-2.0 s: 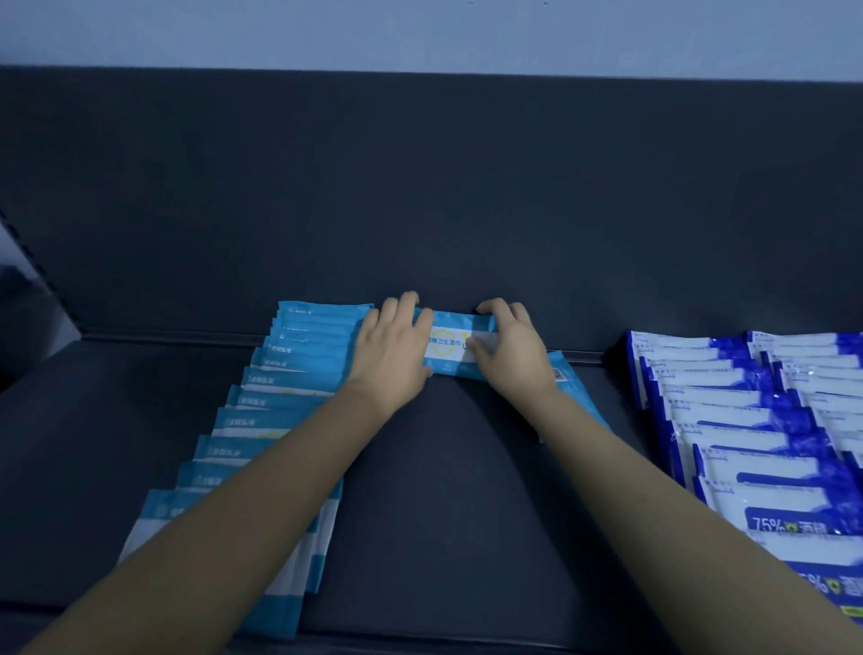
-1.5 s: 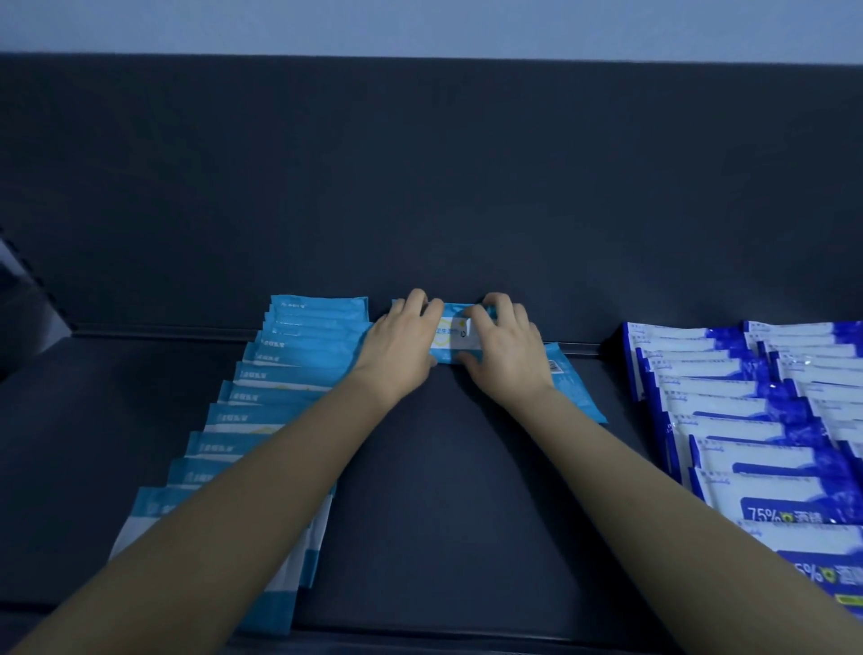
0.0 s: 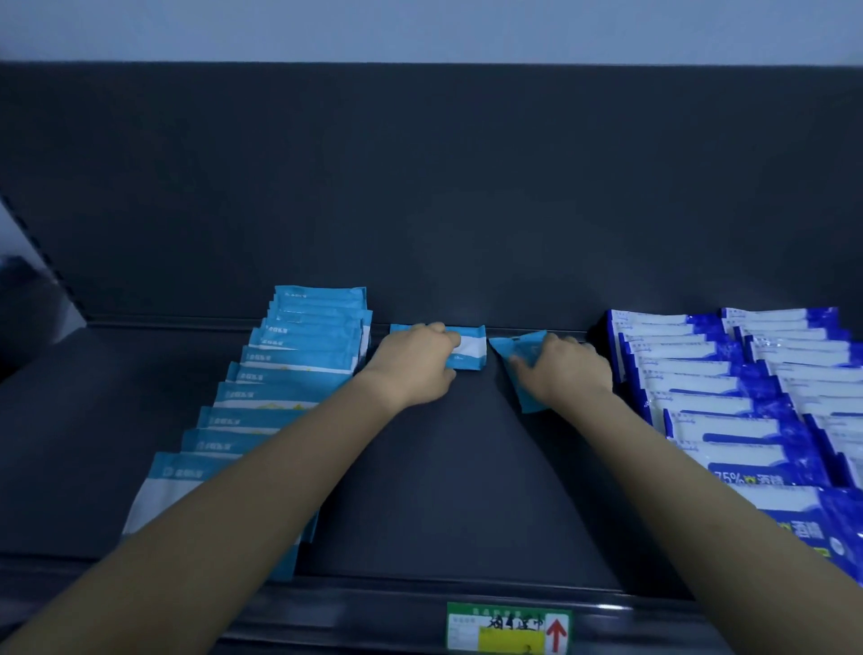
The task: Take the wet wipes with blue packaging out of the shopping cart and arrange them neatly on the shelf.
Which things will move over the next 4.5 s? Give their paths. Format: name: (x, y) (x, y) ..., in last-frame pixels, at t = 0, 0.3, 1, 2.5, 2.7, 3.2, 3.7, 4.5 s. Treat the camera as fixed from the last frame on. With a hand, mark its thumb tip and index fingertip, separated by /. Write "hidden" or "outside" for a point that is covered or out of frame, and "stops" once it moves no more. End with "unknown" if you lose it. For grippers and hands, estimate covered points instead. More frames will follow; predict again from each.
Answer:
teal and white wet wipes pack: (523, 367) (540, 377) (467, 345) (437, 356) (434, 358) (444, 357) (434, 354) (434, 354)
left hand: (453, 362)/(451, 344) (498, 385)/(508, 337) (461, 330)/(465, 327) (430, 360)/(424, 322) (428, 360)/(422, 325) (443, 366)/(434, 313) outside unknown
right hand: (515, 353)/(547, 343) (526, 367)/(544, 362) (478, 336)/(460, 340) (443, 375)/(446, 332) (442, 379)/(444, 334) (474, 382)/(487, 326) outside unknown

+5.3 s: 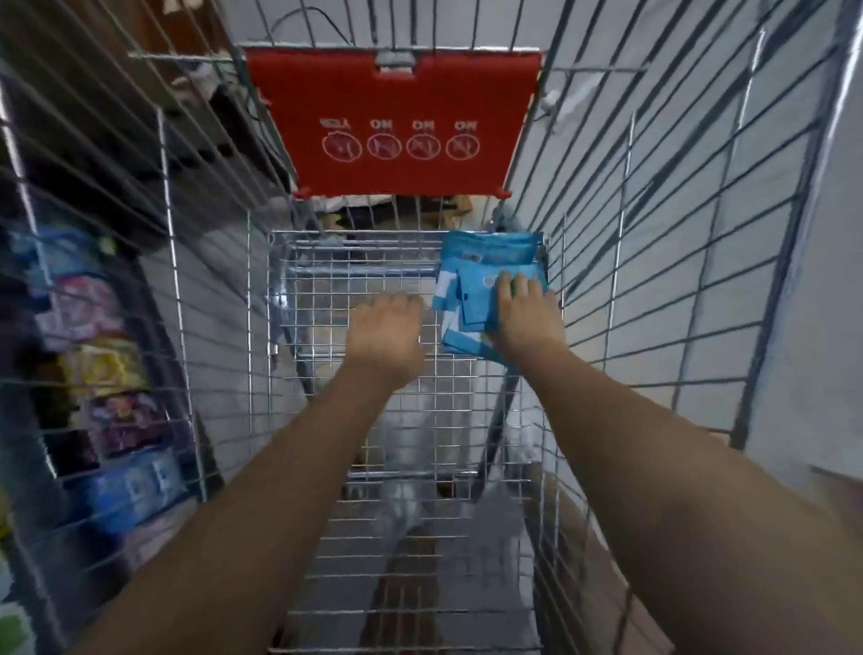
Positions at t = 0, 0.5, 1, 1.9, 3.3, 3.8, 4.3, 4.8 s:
teal and white wet wipes pack: (461, 335) (483, 332) (475, 282) hidden hidden hidden hidden hidden
teal and white wet wipes pack: (491, 294) (506, 262) (524, 279) hidden hidden hidden hidden hidden
left hand: (413, 334)/(414, 291) (482, 333)/(466, 297) (479, 309)/(457, 291) unknown
right hand: (489, 323)/(507, 267) (521, 285)/(521, 271) (504, 278)/(490, 268) unknown

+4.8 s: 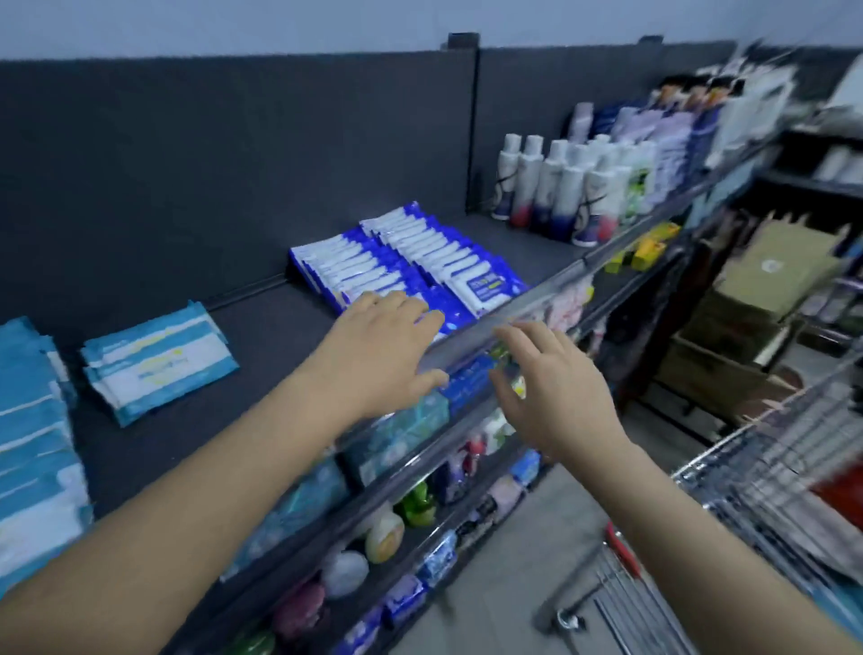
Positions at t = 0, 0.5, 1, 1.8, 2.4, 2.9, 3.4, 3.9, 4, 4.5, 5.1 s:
teal and white wet wipes pack: hidden hidden hidden (857, 636) outside outside (245, 457) (60, 353) (91, 349) (168, 351) (163, 307)
teal and white wet wipes pack: hidden hidden outside outside outside outside (407, 426) (213, 357) (222, 343) (260, 308) (257, 344)
left hand: (458, 373)/(445, 312) outside outside (811, 630)/(830, 624) outside outside (260, 448)/(231, 382) (53, 344)/(44, 295) (79, 355)/(79, 316) (158, 389)/(101, 365) (118, 317)/(119, 315)
right hand: (494, 379)/(498, 342) outside outside outside outside outside (416, 436)/(412, 391) (225, 354)/(216, 332) (231, 337)/(222, 318) (258, 305)/(253, 282) (273, 333)/(260, 325)

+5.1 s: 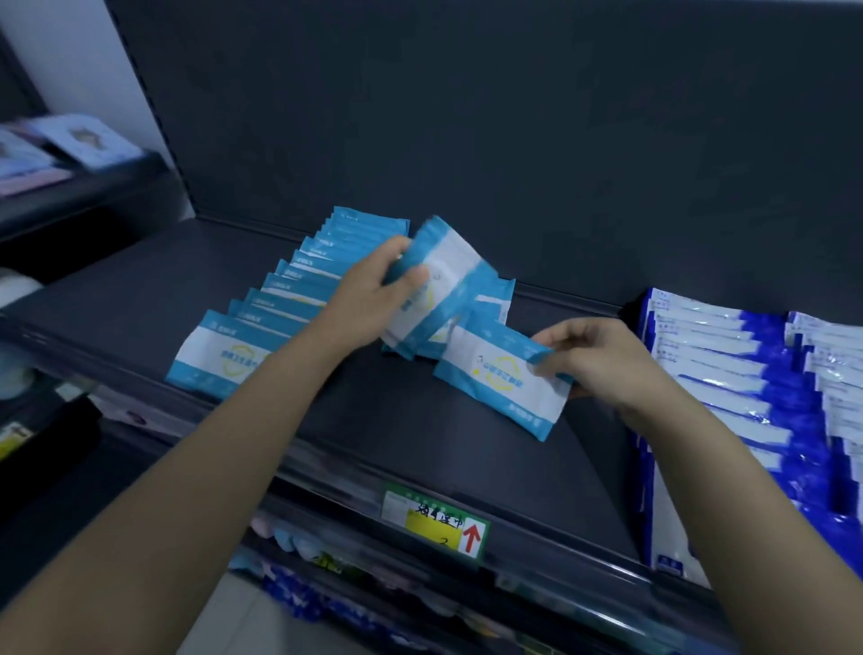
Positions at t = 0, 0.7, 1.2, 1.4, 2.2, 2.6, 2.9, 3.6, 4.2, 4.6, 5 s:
teal and white wet wipes pack: (437, 286) (452, 343) (432, 319) (426, 292) stops
teal and white wet wipes pack: (504, 373) (579, 375) (436, 381) (418, 347) (400, 336) (434, 345) (426, 344) (377, 335) stops
left hand: (428, 263)/(430, 262) (466, 357)/(471, 296) (409, 343)/(450, 286) (392, 336)/(434, 285) (432, 351)/(458, 319) (446, 389)/(479, 314) (413, 381)/(460, 314) (531, 446)/(585, 372) unknown
right hand: (535, 371)/(528, 354) (617, 360)/(594, 361) (466, 390)/(470, 366) (459, 355)/(463, 327) (449, 323)/(483, 279) (462, 359)/(485, 329) (440, 350)/(469, 321) (611, 500)/(646, 453) unknown

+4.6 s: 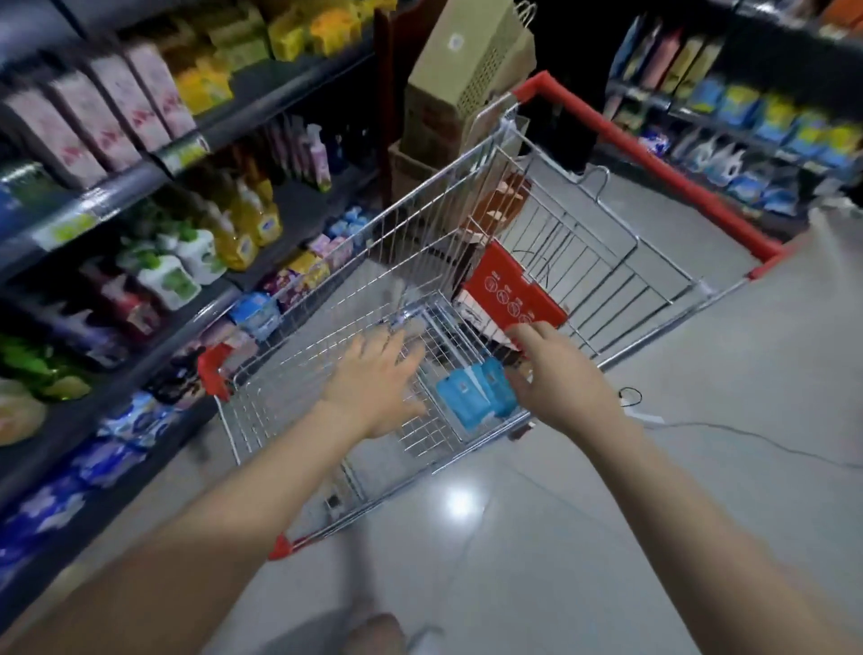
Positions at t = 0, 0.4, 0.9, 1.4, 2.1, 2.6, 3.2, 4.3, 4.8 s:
teal and white wet wipes pack: (467, 396) (467, 396) (467, 396) (458, 391) (390, 366) outside hidden outside outside
teal and white wet wipes pack: (495, 386) (495, 386) (495, 386) (485, 385) (437, 363) (20, 595) hidden outside outside
left hand: (435, 399)/(426, 333) (472, 358)/(460, 329) (453, 395)/(449, 382) (488, 399)/(450, 386) (396, 361)/(368, 352) outside unknown
right hand: (507, 364)/(505, 322) (510, 326)/(496, 310) (485, 362)/(477, 355) (476, 380)/(471, 374) (432, 339)/(425, 338) outside outside outside outside

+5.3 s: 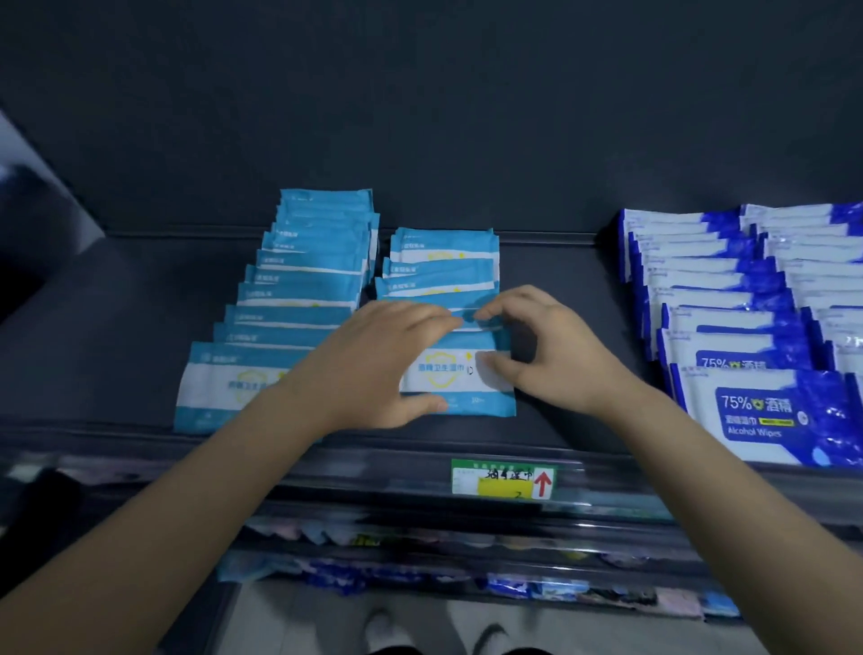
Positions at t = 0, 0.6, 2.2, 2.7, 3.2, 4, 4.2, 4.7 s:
left hand: (453, 403)/(463, 312) outside/(495, 516) outside unknown
right hand: (484, 355)/(473, 316) outside outside unknown

